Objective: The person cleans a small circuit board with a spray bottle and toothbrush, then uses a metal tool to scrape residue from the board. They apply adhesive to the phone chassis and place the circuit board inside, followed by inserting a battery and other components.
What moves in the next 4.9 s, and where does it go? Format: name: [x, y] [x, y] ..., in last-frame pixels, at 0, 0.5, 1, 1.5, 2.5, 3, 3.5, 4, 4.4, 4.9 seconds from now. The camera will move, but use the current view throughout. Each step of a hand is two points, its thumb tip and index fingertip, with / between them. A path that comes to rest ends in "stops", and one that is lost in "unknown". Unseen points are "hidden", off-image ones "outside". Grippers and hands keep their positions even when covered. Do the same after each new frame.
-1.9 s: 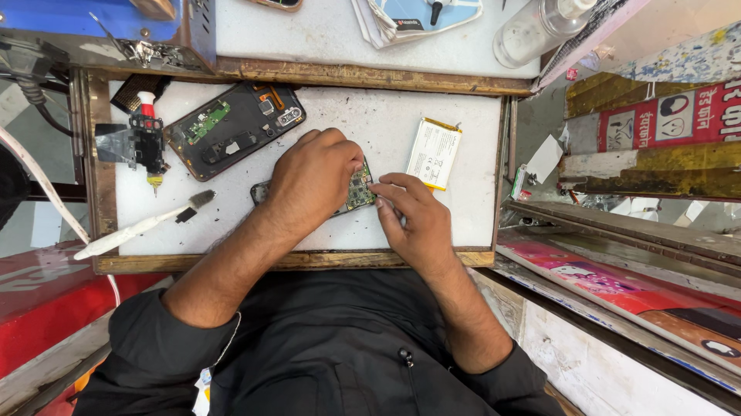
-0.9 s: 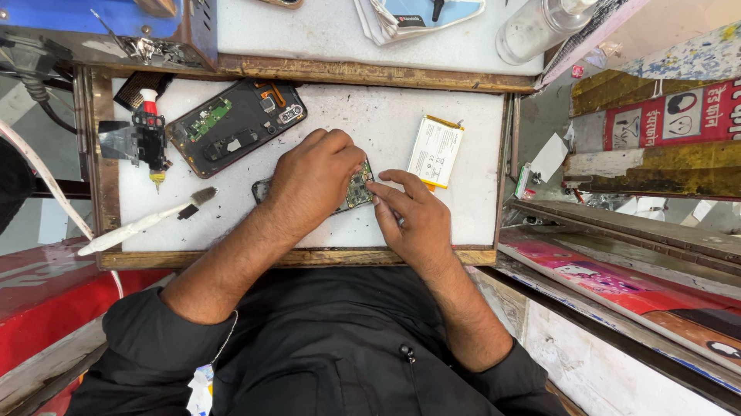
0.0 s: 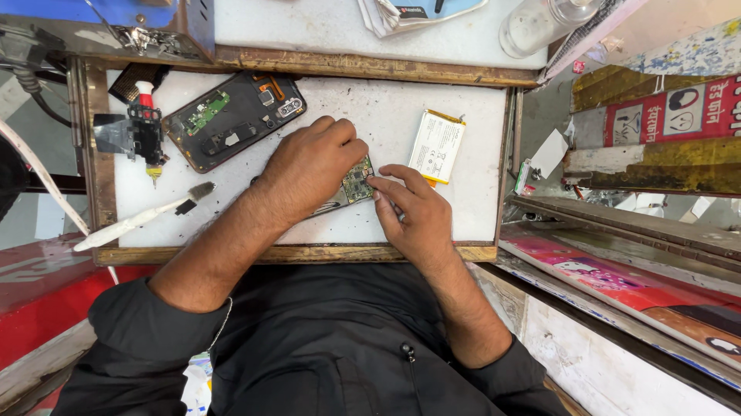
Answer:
left hand: [346, 165]/[355, 157] [342, 163]/[355, 153] [354, 159]/[351, 153] [359, 162]/[349, 154] [360, 164]/[354, 157] [324, 135]/[325, 125] [273, 125]/[266, 117] [328, 148]/[331, 139] [334, 159]/[339, 147] [333, 159]/[343, 143]

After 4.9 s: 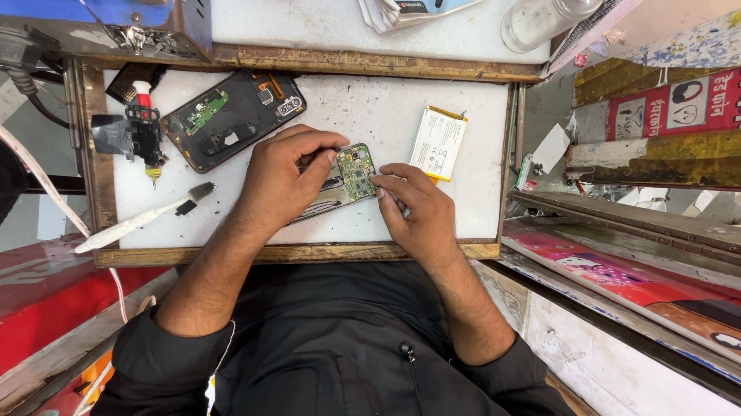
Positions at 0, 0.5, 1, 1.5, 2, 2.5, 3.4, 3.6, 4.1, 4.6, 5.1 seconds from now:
left hand: [332, 156]/[342, 139] [363, 159]/[364, 147] [356, 153]/[357, 145] [365, 151]/[356, 145] [364, 156]/[363, 151] [364, 159]/[355, 151] [321, 224]/[316, 200] [322, 227]/[317, 202] [235, 155]/[221, 131] [239, 149]/[225, 127] [260, 125]/[250, 126]
right hand: [381, 192]/[375, 179] [382, 192]/[375, 178] [380, 192]/[373, 179] [376, 193]/[372, 175] [376, 193]/[371, 174] [376, 194]/[370, 175] [371, 197]/[367, 177] [367, 197]/[367, 181] [378, 189]/[373, 175] stops

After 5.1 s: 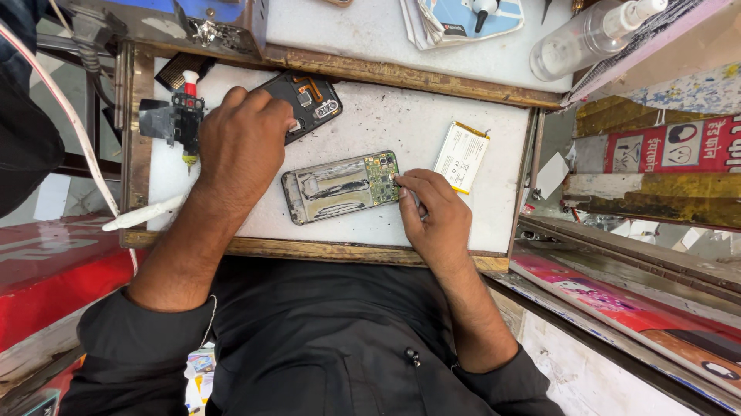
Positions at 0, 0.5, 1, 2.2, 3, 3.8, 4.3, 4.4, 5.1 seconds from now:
small green circuit board: [251, 105] [251, 105] [251, 105] [251, 105] [245, 109] [287, 188] [287, 179] [283, 175] [299, 186]
small black speaker module: [292, 127] [292, 127] [292, 127] [280, 117] [333, 143] stops
left hand: [294, 120]/[284, 120] [276, 106]/[277, 94] [281, 106]/[275, 98] [283, 127]/[277, 108] [241, 131]/[225, 112] [293, 206]/[283, 188] [290, 194]/[280, 174] [288, 197]/[272, 163] [294, 197]/[293, 177]
right hand: [404, 189]/[400, 179] [403, 190]/[399, 180] [402, 191]/[399, 182] [406, 191]/[402, 180] [408, 191]/[405, 181] [411, 192]/[408, 177] [421, 194]/[409, 178] stops

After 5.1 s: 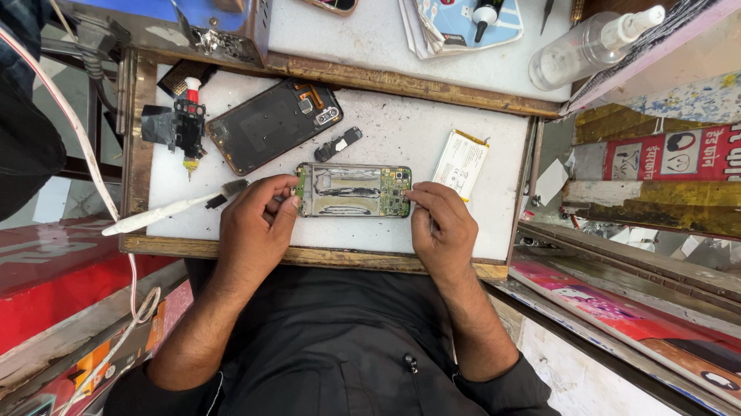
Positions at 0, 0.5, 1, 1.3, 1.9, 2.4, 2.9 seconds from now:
left hand: [298, 199]/[297, 180] [301, 198]/[293, 172] [299, 190]/[293, 180] [298, 205]/[292, 186] [305, 207]/[296, 194] [305, 203]/[295, 203] [294, 224]/[293, 209]
right hand: [426, 203]/[412, 192] [372, 243]/[359, 233] [326, 251]/[314, 234] [327, 249]/[314, 231] [325, 251]/[314, 234] [327, 251]/[316, 235] [326, 249]/[316, 228]

